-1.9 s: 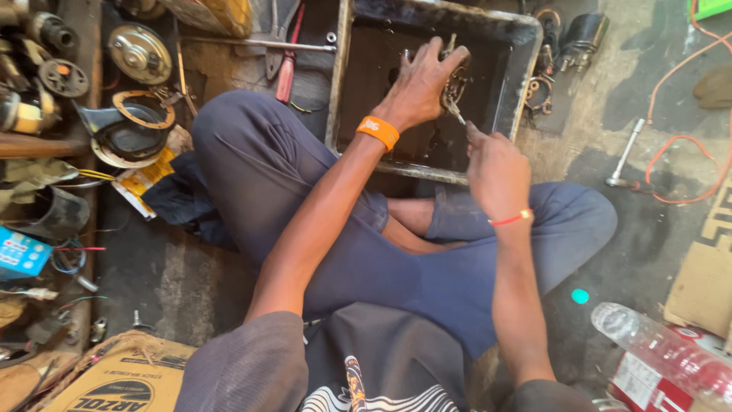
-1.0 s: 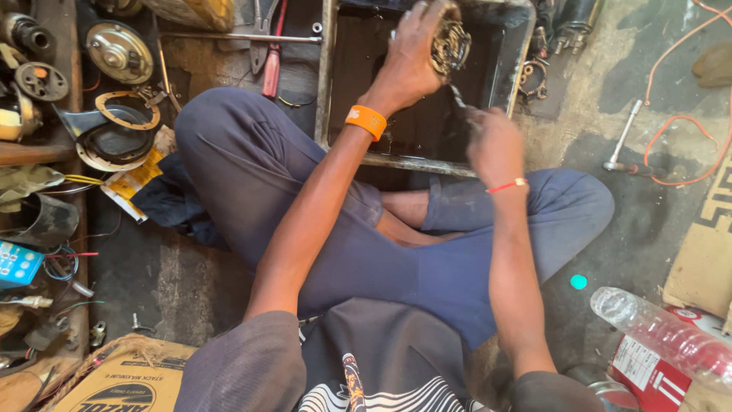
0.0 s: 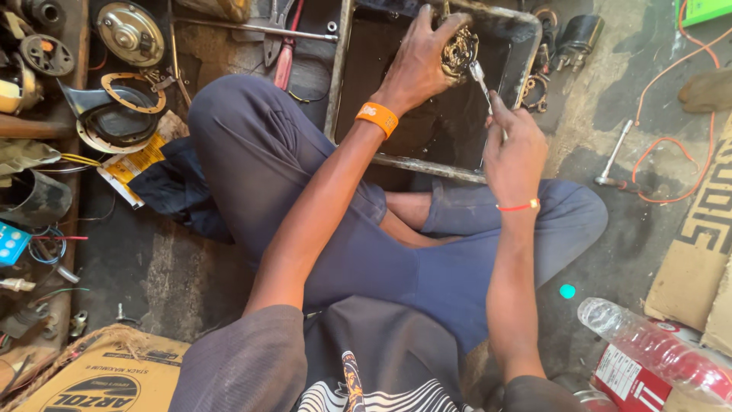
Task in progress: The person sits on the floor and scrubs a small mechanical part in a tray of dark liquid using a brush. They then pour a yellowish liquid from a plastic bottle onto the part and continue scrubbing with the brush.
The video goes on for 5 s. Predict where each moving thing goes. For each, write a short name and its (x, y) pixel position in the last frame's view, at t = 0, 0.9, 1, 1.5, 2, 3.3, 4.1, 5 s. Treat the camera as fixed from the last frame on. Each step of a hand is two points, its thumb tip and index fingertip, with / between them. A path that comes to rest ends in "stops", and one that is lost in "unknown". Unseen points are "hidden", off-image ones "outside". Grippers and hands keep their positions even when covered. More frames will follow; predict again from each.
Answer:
metal starter drive gear assembly: (457, 53) (460, 70) (458, 69) (458, 71) (457, 68) (462, 55) (461, 71) (457, 68)
white toothbrush: (486, 94) (465, 113) (467, 108) (463, 112) (484, 115) (478, 84) (465, 97) (469, 93)
left hand: (461, 70)/(464, 17) (446, 74)/(469, 57) (444, 77)/(471, 55) (439, 74)/(468, 47) (446, 71)/(467, 35) (461, 64)/(460, 2) (441, 73)/(469, 33) (453, 73)/(462, 31)
right hand: (497, 119)/(492, 93) (472, 135)/(465, 113) (478, 132)/(471, 111) (477, 132)/(468, 107) (491, 133)/(487, 125) (484, 108)/(486, 85) (473, 117)/(474, 93) (471, 118)/(470, 98)

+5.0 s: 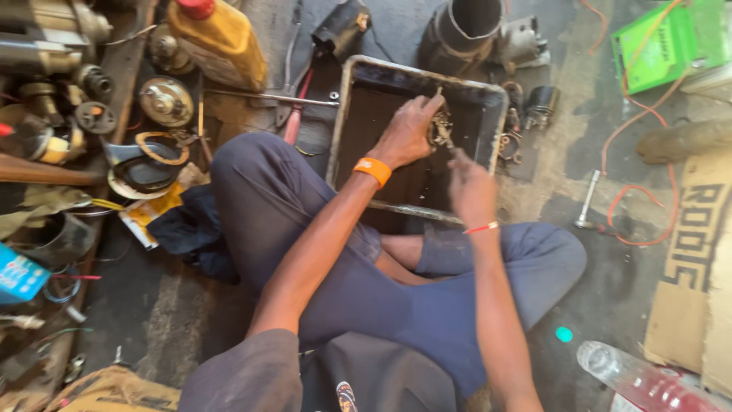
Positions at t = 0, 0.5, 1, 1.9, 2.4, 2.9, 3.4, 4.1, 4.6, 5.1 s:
metal starter drive gear assembly: (439, 126) (442, 122) (442, 123) (440, 122) (442, 117) (443, 119) (442, 114) (444, 112) (445, 121) (443, 128)
white toothbrush: (451, 147) (452, 141) (448, 139) (442, 137) (448, 134) (443, 138) (446, 130) (449, 132) (456, 131) (456, 144)
left hand: (436, 130)/(441, 98) (433, 123)/(441, 90) (437, 122)/(439, 86) (427, 118)/(442, 90) (431, 122)/(441, 88) (428, 118)/(440, 87) (438, 122)/(439, 85) (425, 116)/(441, 80) (429, 130)/(440, 92) (424, 128)/(449, 97)

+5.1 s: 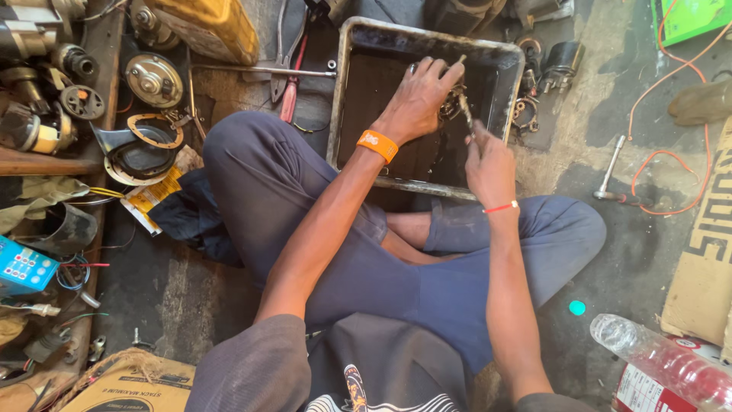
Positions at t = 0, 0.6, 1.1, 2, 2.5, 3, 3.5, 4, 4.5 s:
metal starter drive gear assembly: (453, 98) (454, 73) (445, 83) (447, 83) (450, 85) (447, 88) (453, 85) (440, 69) (451, 94)
white toothbrush: (468, 117) (440, 138) (457, 148) (466, 133) (470, 125) (453, 116) (462, 109) (474, 125) (460, 181)
left hand: (432, 100)/(459, 63) (455, 101)/(444, 33) (451, 104)/(442, 60) (453, 103)/(446, 58) (455, 101)/(446, 57) (449, 103)/(445, 53) (452, 99)/(450, 51) (452, 92)/(441, 49) (450, 70)/(453, 69)
right hand: (476, 138)/(477, 118) (452, 159)/(445, 149) (463, 160)/(462, 147) (464, 147)/(472, 129) (478, 143)/(475, 127) (464, 140)/(458, 112) (468, 136)/(464, 113) (481, 147)/(479, 128) (457, 187)/(467, 166)

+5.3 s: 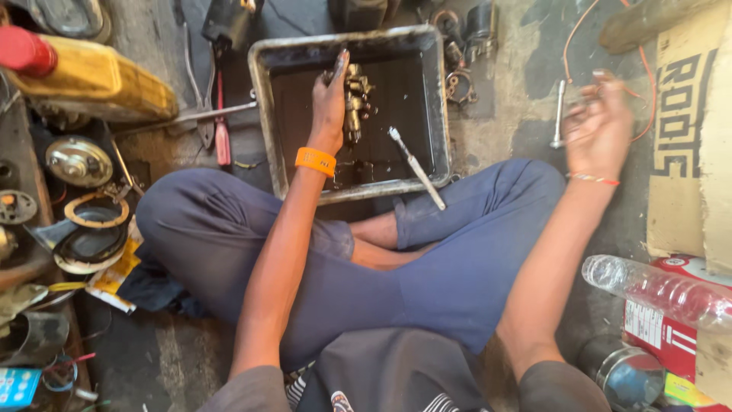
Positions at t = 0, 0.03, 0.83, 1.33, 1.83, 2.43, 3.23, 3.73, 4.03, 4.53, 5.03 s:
metal starter drive gear assembly: (355, 98) (356, 101) (367, 104) (365, 93) (366, 97) (379, 100) (377, 106) (373, 105) (375, 106) (361, 95) (363, 94)
plastic bottle of yellowish liquid: (654, 19) (654, 19) (647, 26) outside (554, 6) (528, 12) (525, 13) (521, 16) (520, 26) (537, 22) (527, 13)
left hand: (343, 56)/(353, 74) (345, 55)/(355, 73) (350, 60)/(370, 79) (314, 71)/(359, 64) (339, 69)/(364, 68) (354, 73)/(371, 64) (364, 78)/(374, 76) (355, 71)/(379, 85) (355, 70)/(380, 86) (381, 86)/(381, 86) (351, 73)/(371, 91)
right hand: (610, 87)/(600, 79) (626, 82)/(618, 73) (692, 15)/outside outside (545, 36)/outside (538, 38)/outside (550, 30)/outside (559, 26)/(553, 14) (560, 31)/(566, 2) (554, 46)/outside (539, 39)/outside

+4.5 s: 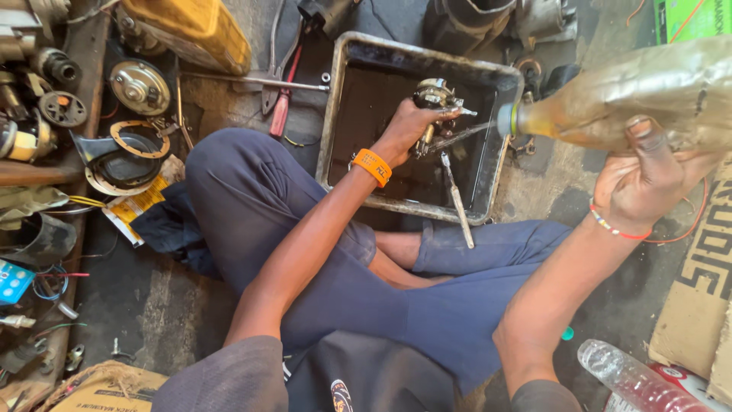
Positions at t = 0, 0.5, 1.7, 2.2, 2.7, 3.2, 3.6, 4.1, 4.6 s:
metal starter drive gear assembly: (433, 112) (433, 111) (440, 99) (438, 103) (446, 111) (448, 109) (445, 107) (443, 106) (445, 113)
plastic bottle of yellowish liquid: (635, 101) (630, 89) (627, 100) (620, 99) (611, 99) (601, 105) (597, 103) (594, 105) (610, 94)
left hand: (457, 110)/(455, 109) (429, 87)/(441, 110) (441, 93)/(446, 102) (443, 108)/(443, 106) (429, 101)/(445, 111) (432, 103)/(442, 105) (433, 105)/(440, 106) (428, 101)/(442, 109) (434, 115)/(442, 103)
right hand: (645, 129)/(720, 103) (635, 118)/(699, 91) (637, 124)/(685, 91) (627, 122)/(684, 106) (613, 122)/(669, 103) (606, 130)/(667, 102) (597, 128)/(670, 101) (594, 126)/(677, 98) (654, 108)/(644, 86)

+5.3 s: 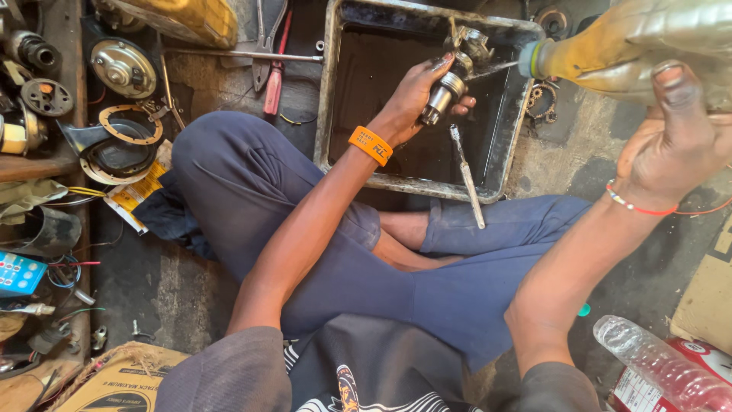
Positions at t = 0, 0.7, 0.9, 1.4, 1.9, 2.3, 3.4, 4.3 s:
metal starter drive gear assembly: (454, 74) (464, 91) (468, 90) (466, 92) (466, 94) (465, 92) (448, 81) (456, 94)
plastic bottle of yellowish liquid: (646, 48) (639, 58) (647, 52) (649, 54) (647, 54) (646, 57) (655, 50) (628, 60)
left hand: (446, 57)/(460, 70) (457, 77)/(466, 85) (458, 79)/(469, 86) (468, 77)/(466, 103) (467, 76)/(469, 110) (464, 75)/(468, 107) (475, 97)/(455, 53) (462, 69)/(463, 75)
right hand: (673, 85)/(681, 73) (659, 85)/(672, 69) (675, 79)/(657, 89) (694, 78)/(684, 70) (690, 77)/(686, 68) (692, 76)/(684, 72) (726, 79)/(710, 49) (623, 81)/(641, 75)

